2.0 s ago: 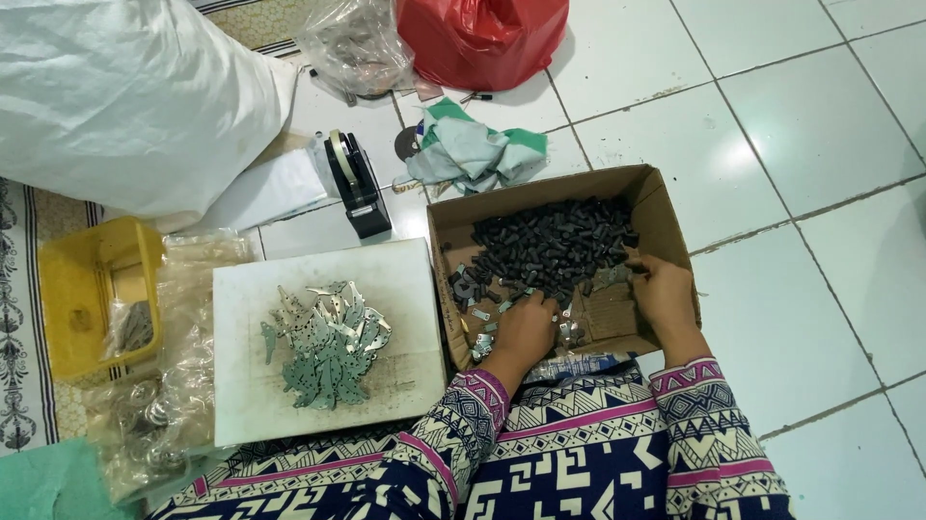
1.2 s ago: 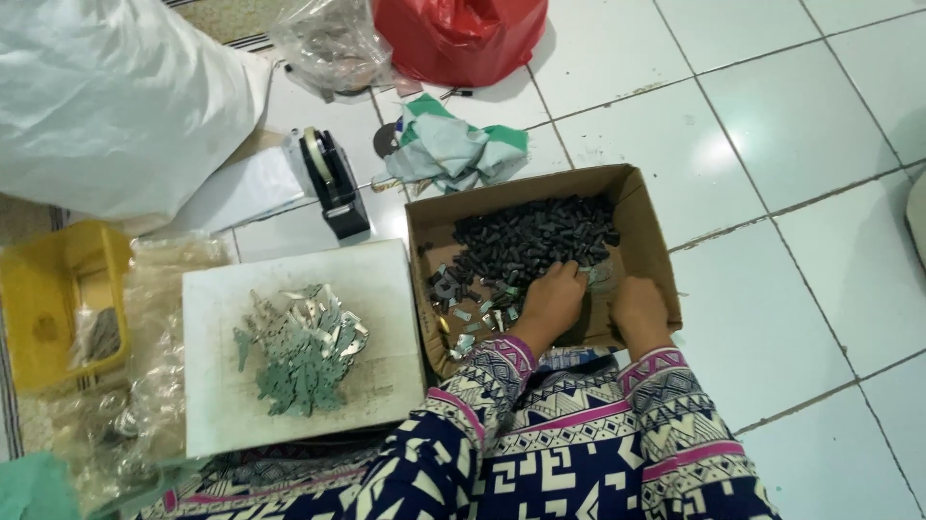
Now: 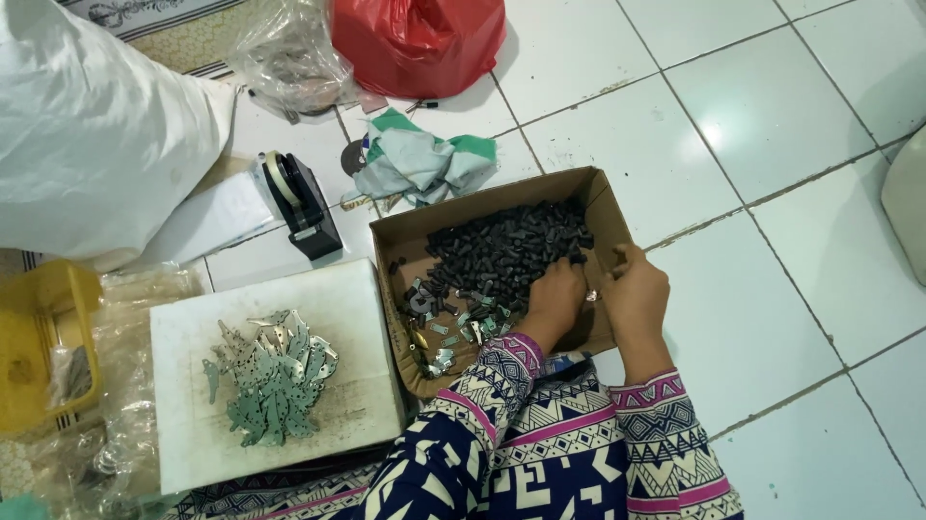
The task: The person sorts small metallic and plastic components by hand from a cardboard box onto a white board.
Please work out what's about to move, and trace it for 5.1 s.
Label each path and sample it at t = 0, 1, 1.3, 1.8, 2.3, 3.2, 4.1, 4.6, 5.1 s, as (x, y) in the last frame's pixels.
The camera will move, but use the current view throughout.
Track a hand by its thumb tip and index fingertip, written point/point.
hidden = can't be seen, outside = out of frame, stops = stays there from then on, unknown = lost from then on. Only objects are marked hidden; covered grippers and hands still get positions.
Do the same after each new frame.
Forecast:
small clear plastic bag: hidden hidden hidden hidden hidden hidden hidden (88, 508) outside
bunch of flat silver metal plates: hidden (562, 262) (484, 293) (239, 401) (226, 402) hidden hidden hidden hidden
flat silver metal plate: (593, 295) (603, 267) (498, 316) (245, 408) (233, 406) hidden hidden hidden hidden
left hand: (567, 280)/(571, 279) (566, 282)/(551, 269) (491, 317)/(475, 301) (248, 425)/(251, 413) (232, 420)/(228, 398) (49, 470)/(46, 452) (116, 449)/(131, 445) (61, 482)/(66, 461) (254, 508)/(260, 479)
right hand: (612, 278)/(620, 255) (614, 274)/(614, 254) (503, 309)/(501, 284) (247, 423)/(253, 386) (246, 414)/(236, 392) (112, 477)/(98, 458) (97, 488)/(119, 475) outside (318, 425)/(328, 393)

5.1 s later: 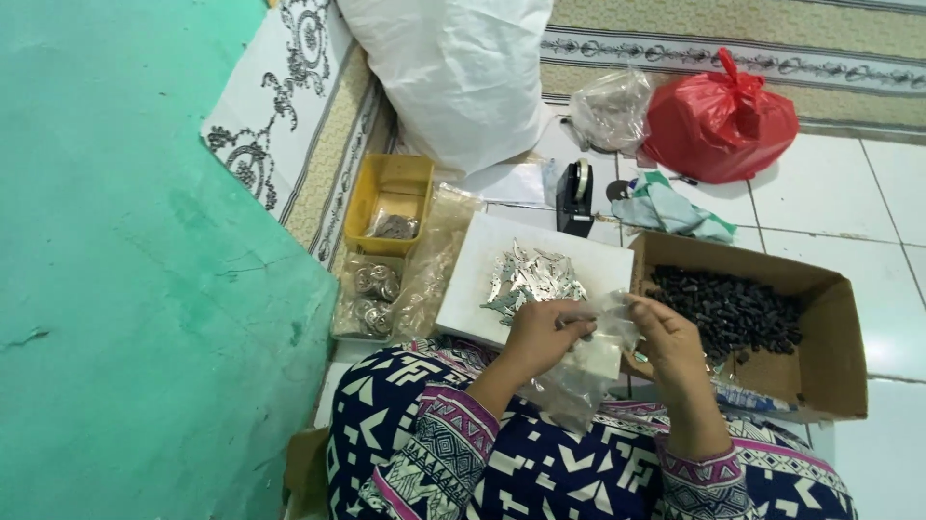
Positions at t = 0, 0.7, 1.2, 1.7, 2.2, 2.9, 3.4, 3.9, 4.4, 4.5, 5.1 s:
small clear plastic bag: (583, 361) (564, 366) (583, 357) (590, 351) (554, 305) (544, 290) (483, 277) (512, 288) (517, 292) (518, 292) (528, 296)
left hand: (588, 329)/(591, 317) (584, 317)/(576, 308) (572, 329)/(576, 317) (582, 362)/(595, 333) (524, 291)/(519, 269) (536, 296)/(548, 292) (471, 287)/(473, 259) (498, 295)/(500, 279) (501, 296)/(505, 280) (501, 297)/(505, 280) (517, 304)/(517, 282)
right hand: (641, 304)/(631, 296) (599, 313)/(597, 309) (601, 316)/(590, 317) (588, 331)/(600, 284) (566, 312)/(584, 260) (553, 284)/(558, 215) (550, 305)/(561, 279) (544, 324)/(545, 299) (563, 312)/(558, 302) (567, 308)/(564, 299) (572, 288)/(568, 273)

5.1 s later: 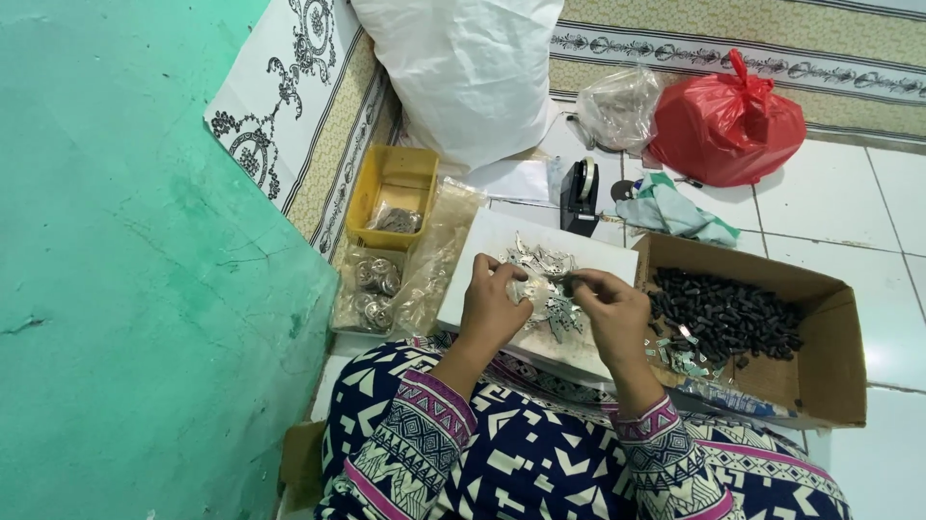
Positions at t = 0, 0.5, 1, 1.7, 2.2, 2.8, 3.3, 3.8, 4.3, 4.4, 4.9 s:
small bunch of flat metal plates: (569, 282) (532, 289) (527, 290) hidden hidden hidden hidden hidden hidden hidden hidden
small bunch of flat metal plates: hidden hidden hidden hidden hidden (573, 309) (582, 303) (595, 284) (541, 267) (533, 276) hidden
left hand: (520, 303)/(521, 280) (527, 304)/(528, 280) (527, 301)/(544, 277) (529, 301)/(544, 304) (499, 284)/(512, 274) (525, 296)/(531, 282) (524, 293)/(517, 276) (523, 289)/(518, 280) (530, 288)/(524, 284) stops
right hand: (576, 288)/(573, 273) (537, 300)/(539, 290) (542, 302)/(538, 292) (543, 306)/(554, 286) (543, 330)/(576, 292) (569, 321)/(575, 299) (586, 316)/(585, 299) (599, 305)/(604, 287) (545, 279)/(552, 260) (543, 286)/(549, 269) (539, 298)/(544, 292)

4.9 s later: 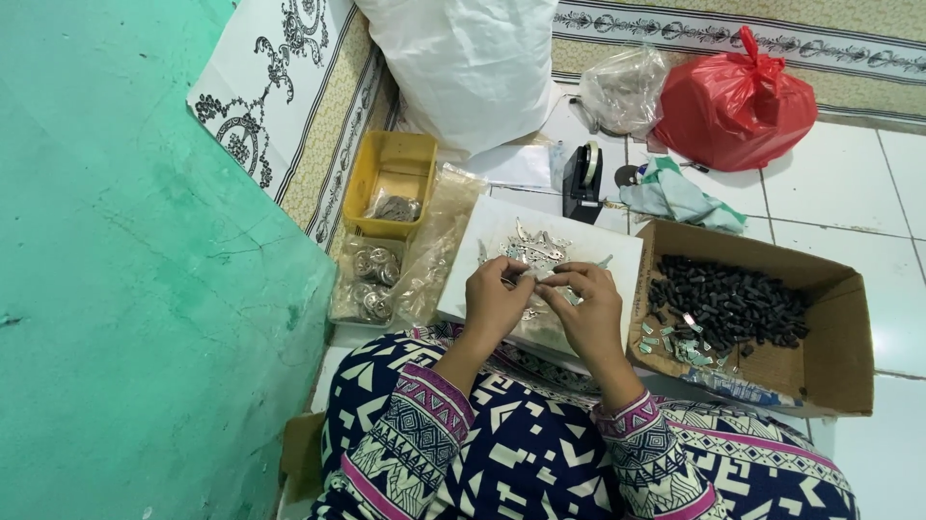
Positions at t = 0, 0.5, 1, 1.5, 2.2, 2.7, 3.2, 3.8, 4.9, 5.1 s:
small bunch of flat metal plates: hidden hidden hidden hidden hidden (584, 266) (556, 278) (549, 264) hidden hidden
right hand: (539, 289)/(544, 283) (574, 274)/(582, 252) (559, 306)/(557, 278) (563, 301)/(563, 287) (571, 294)/(567, 281) (580, 277)/(585, 271) (558, 297)/(558, 280) (558, 273)/(563, 262) (572, 299)/(572, 277) (581, 290)/(585, 273)

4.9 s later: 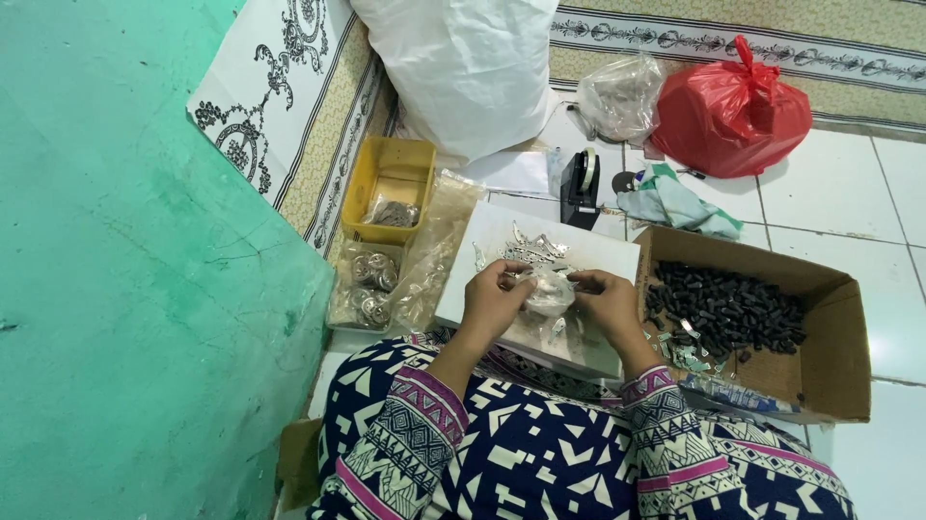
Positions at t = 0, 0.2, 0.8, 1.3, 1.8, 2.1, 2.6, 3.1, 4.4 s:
small clear plastic bag: (548, 295) (548, 292) (538, 296) (534, 292) (534, 293) (530, 291) (530, 293) (542, 292) (528, 289)
small bunch of flat metal plates: (574, 280) (573, 275) (533, 271) hidden hidden hidden hidden hidden hidden
small bunch of flat metal plates: hidden hidden hidden hidden hidden hidden hidden (576, 254) (530, 276)
left hand: (532, 285)/(527, 272) (530, 276)/(530, 265) (532, 286)/(533, 262) (516, 297)/(516, 274) (513, 284)/(509, 274) (518, 274)/(521, 265) (517, 274)/(513, 267) (525, 274)/(517, 268) (511, 262)/(511, 260)
right hand: (571, 300)/(571, 278) (580, 291)/(584, 273) (533, 281)/(548, 273) (550, 284)/(552, 265) (550, 309)/(553, 279) (555, 293)/(550, 284) (555, 292)/(555, 286) (590, 266)/(592, 252) (544, 261)/(542, 241)

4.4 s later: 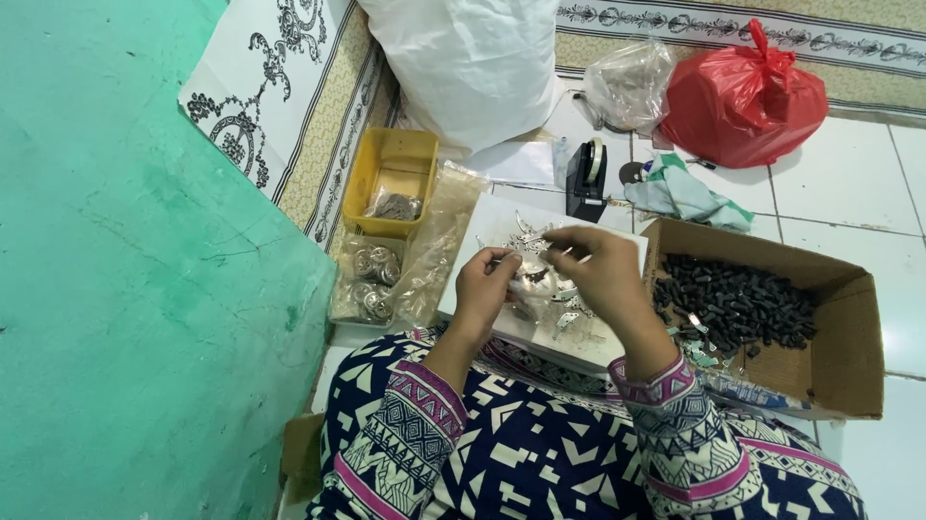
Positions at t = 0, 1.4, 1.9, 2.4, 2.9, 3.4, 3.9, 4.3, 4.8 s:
small bunch of flat metal plates: hidden (556, 270) (596, 256) (555, 268) (554, 268) hidden hidden hidden hidden
left hand: (517, 260)/(517, 258) (512, 252)/(511, 254) (531, 259)/(528, 261) (533, 261)/(531, 259) (549, 264)/(549, 256) (529, 257)/(535, 249) (527, 286)/(517, 267) (540, 288)/(532, 276) (522, 275)/(519, 271)
right hand: (551, 260)/(550, 239) (550, 293)/(550, 282) (613, 262)/(615, 250) (566, 286)/(566, 268) (543, 281)/(558, 277) (546, 272)/(560, 244) (557, 274)/(557, 257) (554, 279)/(554, 251) (565, 296)/(579, 249)

